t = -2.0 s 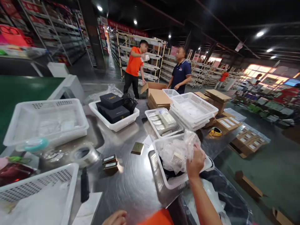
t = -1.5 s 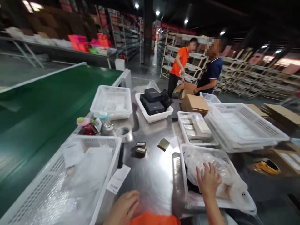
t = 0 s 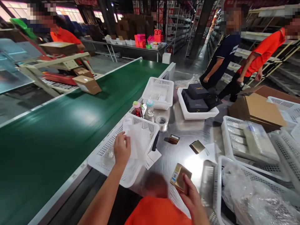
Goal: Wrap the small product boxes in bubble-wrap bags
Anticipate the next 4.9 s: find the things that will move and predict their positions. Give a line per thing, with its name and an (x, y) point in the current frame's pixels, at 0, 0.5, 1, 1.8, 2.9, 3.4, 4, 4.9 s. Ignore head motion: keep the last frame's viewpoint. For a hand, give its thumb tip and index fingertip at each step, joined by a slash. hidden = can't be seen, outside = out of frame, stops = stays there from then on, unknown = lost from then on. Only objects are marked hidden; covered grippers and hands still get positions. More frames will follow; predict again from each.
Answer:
small shiny gold box: (180, 178) (178, 185) (179, 181) (181, 183) (175, 192) (174, 183) (183, 187) (187, 186)
clear bubble-wrap bag: (137, 141) (128, 151) (126, 146) (134, 143) hidden (168, 166) (177, 170) (179, 167)
left hand: (126, 138)/(128, 139) (129, 159)/(132, 159) (118, 141)/(114, 139) (121, 132)/(124, 130) (171, 189)/(167, 183) (163, 172)/(166, 174) (168, 175)/(170, 172) (169, 179)/(174, 176)
right hand: (183, 176)/(182, 175) (178, 181)/(176, 179) (180, 179)/(180, 178) (184, 181)/(180, 179) (178, 196)/(173, 186) (181, 191)/(178, 180) (184, 187)/(187, 191) (194, 185)/(192, 188)

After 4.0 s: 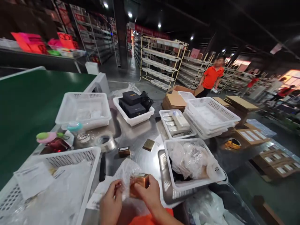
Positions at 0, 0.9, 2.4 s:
small shiny gold box: (139, 185) (141, 181) (126, 188)
clear bubble-wrap bag: (127, 175) (129, 171) (120, 194)
left hand: (118, 187)/(121, 182) (121, 190)/(127, 183) (130, 207)/(135, 199)
right hand: (137, 184)/(141, 184) (143, 175)/(143, 179) (121, 191)/(123, 194)

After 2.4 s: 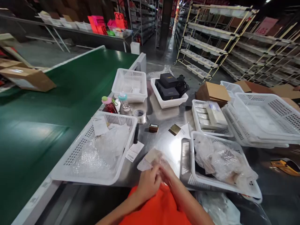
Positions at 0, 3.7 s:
clear bubble-wrap bag: (151, 161) (145, 153)
left hand: (157, 174)/(161, 170) (151, 157)/(153, 157)
right hand: (153, 159)/(152, 162) (156, 161)/(157, 155)

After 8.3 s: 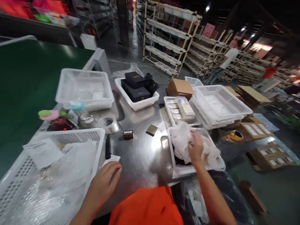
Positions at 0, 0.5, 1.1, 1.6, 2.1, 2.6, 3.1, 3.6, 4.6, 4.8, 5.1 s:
small shiny gold box: (128, 134) (128, 134) (128, 132) (132, 136) (131, 166) (139, 167) (136, 172) (140, 163) (133, 182) (134, 175) (133, 172)
clear bubble-wrap bag: hidden (64, 175) (75, 163) (73, 169) (107, 163) (115, 175) (124, 173) (125, 169) (115, 170) (114, 174) (113, 169)
left hand: (121, 169)/(123, 170) (64, 185)/(64, 182) (65, 171)/(68, 169) (23, 166)/(36, 172) (117, 155)/(115, 155) (121, 165)/(121, 166) (127, 161)/(129, 165) (125, 169)/(132, 166) (120, 166)/(119, 168) (119, 168)/(120, 170) (119, 169)/(123, 168)
right hand: (188, 141)/(187, 135) (190, 130)/(189, 128) (132, 134)/(130, 125) (136, 131)/(136, 132) (133, 159)/(131, 155) (135, 164)/(136, 158) (135, 174)/(131, 166) (140, 161)/(139, 159) (135, 180)/(127, 164) (135, 172)/(128, 164) (129, 172)/(132, 164)

